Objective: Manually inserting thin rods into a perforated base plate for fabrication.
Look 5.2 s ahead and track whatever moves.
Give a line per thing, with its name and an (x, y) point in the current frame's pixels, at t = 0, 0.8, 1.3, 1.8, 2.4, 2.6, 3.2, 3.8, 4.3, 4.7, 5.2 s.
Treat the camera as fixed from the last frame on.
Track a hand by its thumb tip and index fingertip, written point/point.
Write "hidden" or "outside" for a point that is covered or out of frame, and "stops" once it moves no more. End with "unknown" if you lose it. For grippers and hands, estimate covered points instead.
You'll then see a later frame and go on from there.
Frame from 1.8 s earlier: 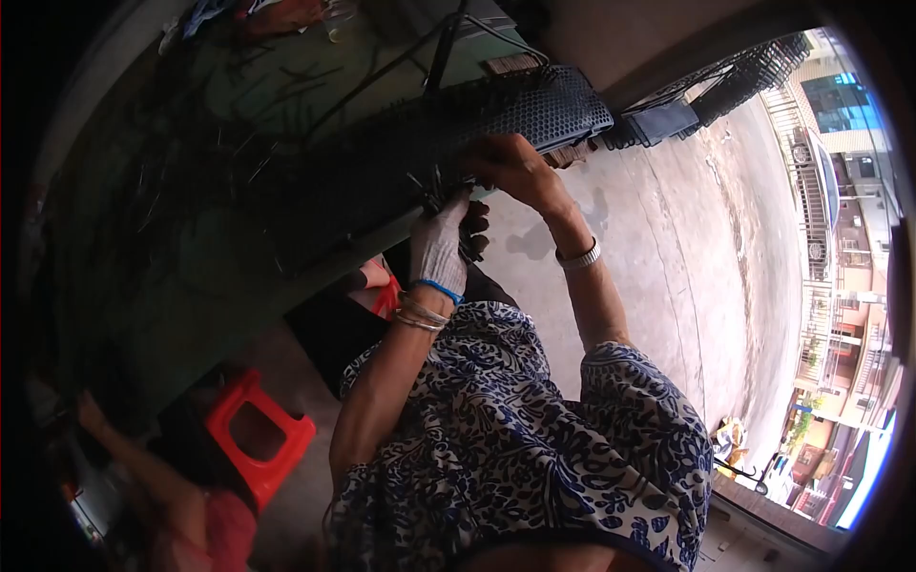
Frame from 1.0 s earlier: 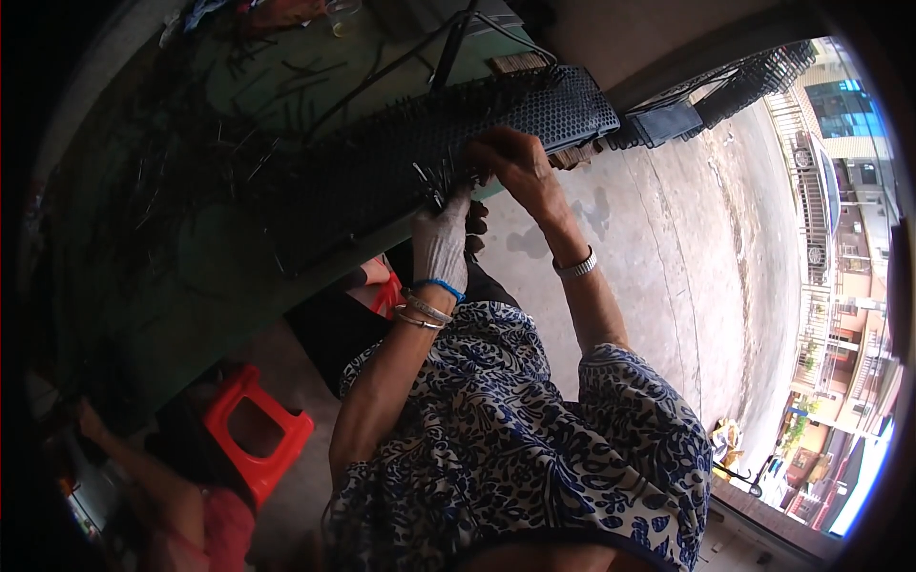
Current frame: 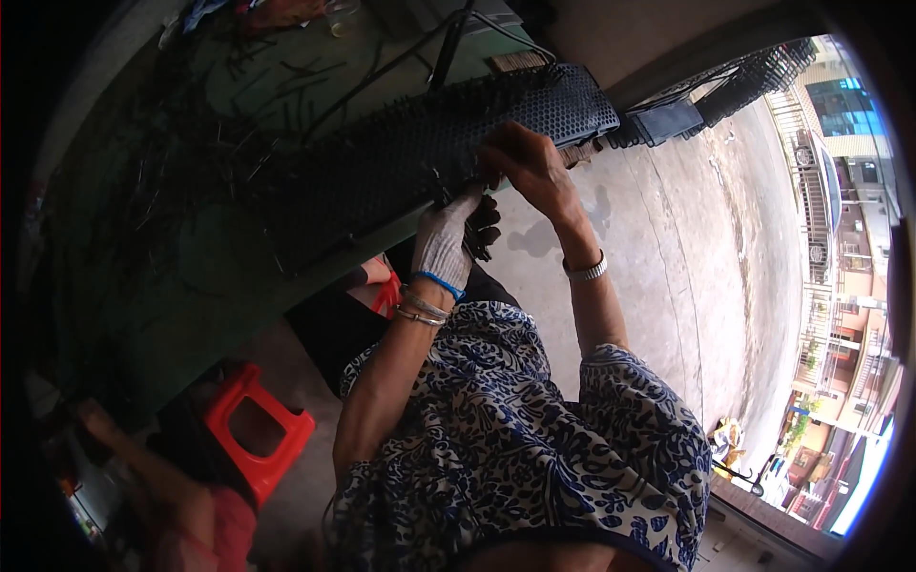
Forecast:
bunch of thin black rods: (449, 199) (447, 203) (440, 201) (441, 201) (439, 201) (436, 203) stops
left hand: (476, 185)/(482, 190) (472, 194)/(475, 198) (465, 191)/(469, 194) (464, 189)/(467, 192) (461, 190)/(469, 199) (462, 188)/(468, 195) (454, 191)/(463, 201) (457, 189)/(461, 195) (452, 195)/(457, 198) (454, 192)/(460, 192) (458, 191)/(467, 194)
right hand: (486, 151)/(487, 154) (515, 93)/(518, 86) (487, 144)/(479, 130) (521, 97)/(524, 94) (503, 117)/(502, 103) (477, 150)/(472, 147) (464, 105)/(468, 96) (479, 136)/(476, 141) (485, 103)/(484, 94) (463, 160)/(454, 147) (495, 97)/(503, 92)

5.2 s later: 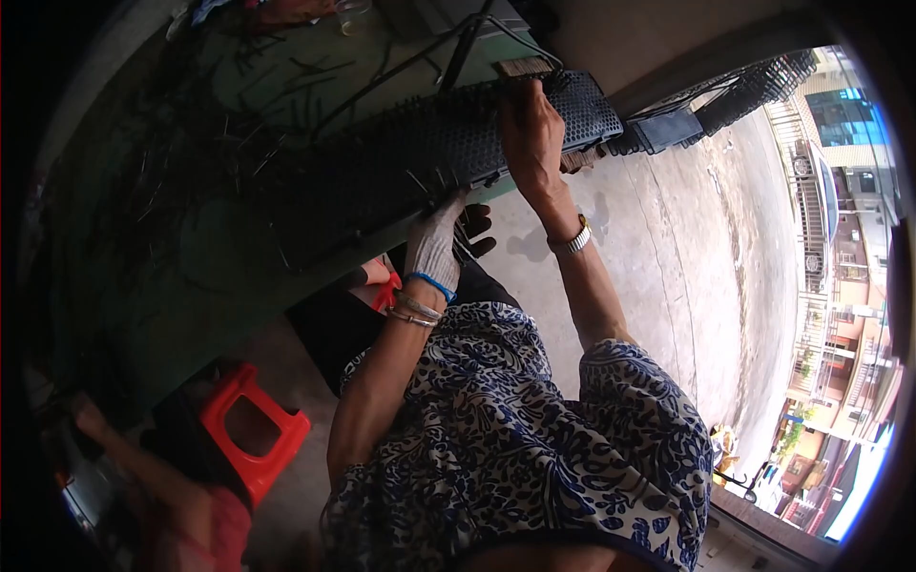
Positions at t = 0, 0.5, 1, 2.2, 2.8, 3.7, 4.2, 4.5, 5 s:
right hand: (505, 98)/(513, 94) (490, 101)/(495, 95) (483, 148)/(481, 145) (497, 113)/(506, 111) (479, 88)/(486, 82) (493, 113)/(498, 109) (472, 100)/(477, 90) (467, 153)/(459, 143) (503, 93)/(512, 91)

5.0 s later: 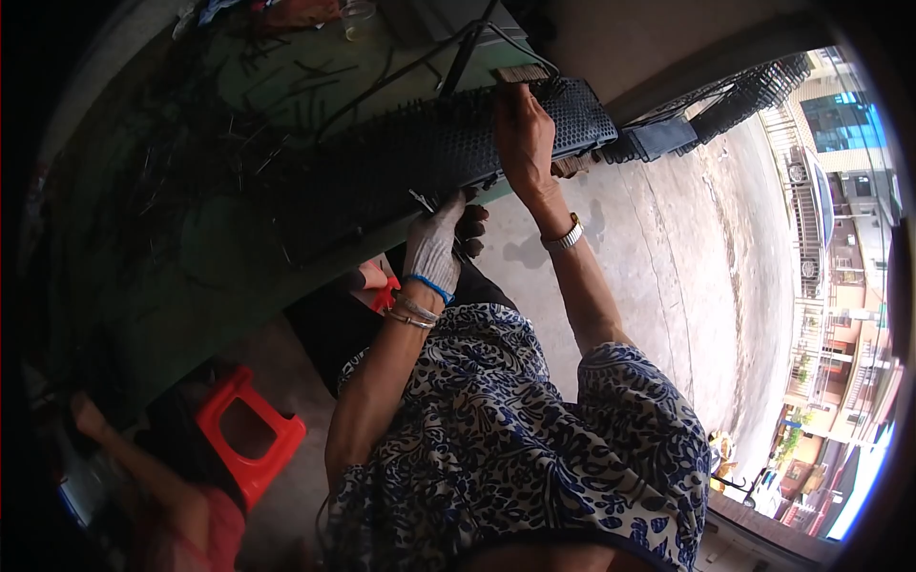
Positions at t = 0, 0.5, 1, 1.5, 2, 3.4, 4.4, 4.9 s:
right hand: (500, 99)/(508, 97) (475, 110)/(477, 101) (470, 175)/(464, 170) (503, 115)/(506, 110) (491, 130)/(488, 117) (457, 99)/(462, 95) (496, 110)/(498, 110) (486, 96)/(496, 97)

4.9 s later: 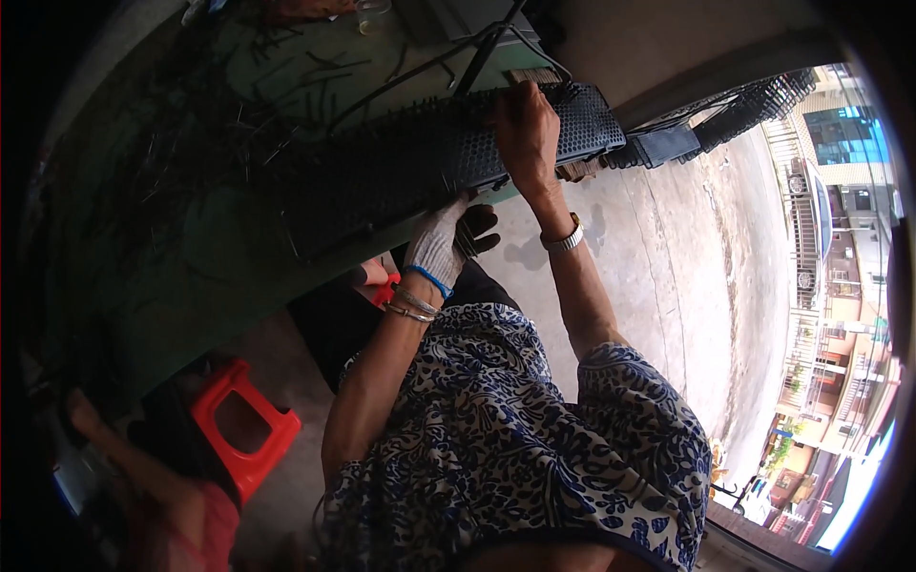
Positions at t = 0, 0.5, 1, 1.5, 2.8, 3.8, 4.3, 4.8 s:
bunch of thin black rods: (441, 204) (440, 206) (441, 206) (443, 206) (441, 206) (319, 219) (279, 224) (291, 232)
left hand: (464, 194)/(475, 196) (455, 196)/(466, 199) (465, 193)/(474, 195) (460, 197)/(467, 201) (457, 194)/(467, 198) (332, 211)/(341, 201) (279, 216)/(284, 231) (288, 222)/(291, 233)
right hand: (503, 96)/(513, 98) (483, 117)/(483, 108) (472, 174)/(463, 168) (520, 109)/(523, 104) (488, 91)/(495, 88) (456, 99)/(455, 88) (479, 169)/(459, 190) (487, 168)/(463, 183)

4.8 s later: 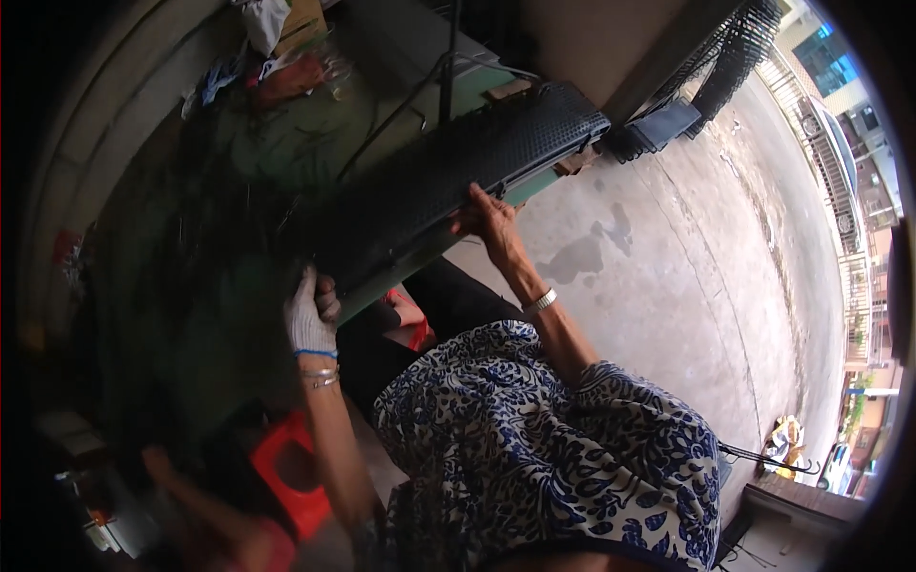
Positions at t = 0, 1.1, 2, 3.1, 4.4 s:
bunch of thin black rods: (311, 272) (429, 238) (444, 229) (451, 231) (472, 239)
left hand: (307, 263)/(311, 273) (447, 221)/(454, 220) (455, 213)/(465, 214) (457, 215)/(469, 215) (477, 238)/(490, 240)
right hand: (475, 183)/(460, 203) (482, 160)/(486, 156) (457, 130)/(457, 119) (496, 123)/(497, 119) (465, 145)/(465, 129)

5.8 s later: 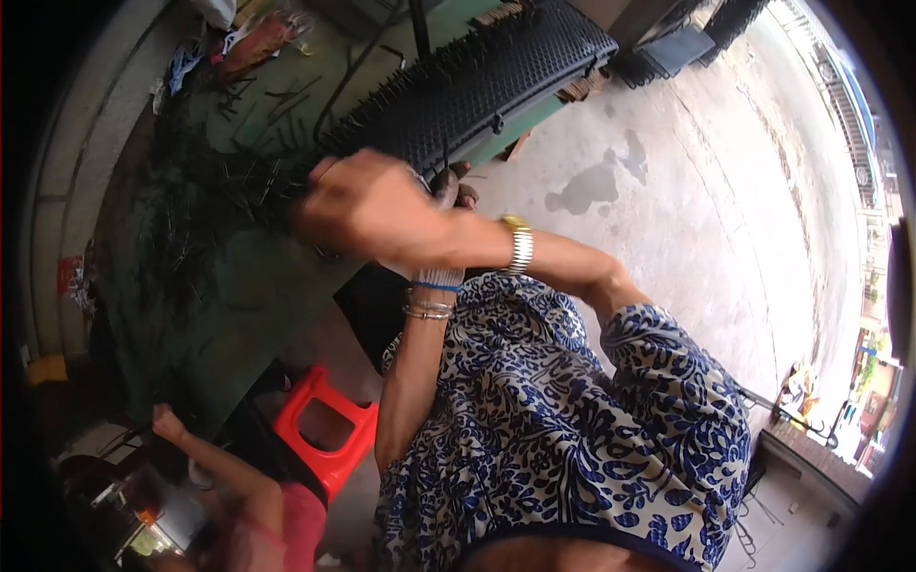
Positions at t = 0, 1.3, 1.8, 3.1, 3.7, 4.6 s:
bunch of thin black rods: (442, 177) (441, 170) (442, 168) (451, 168) (458, 168) (468, 166)
left hand: (452, 174)/(465, 171) (447, 162)/(466, 163) (448, 163)/(467, 161) (461, 156)/(479, 157) (455, 155)/(477, 155) (473, 155)/(489, 161)
right hand: (341, 222)/(327, 204) (449, 55)/(451, 50) (446, 64)/(441, 54) (456, 116)/(446, 109) (458, 61)/(463, 57) (477, 134)/(472, 135)

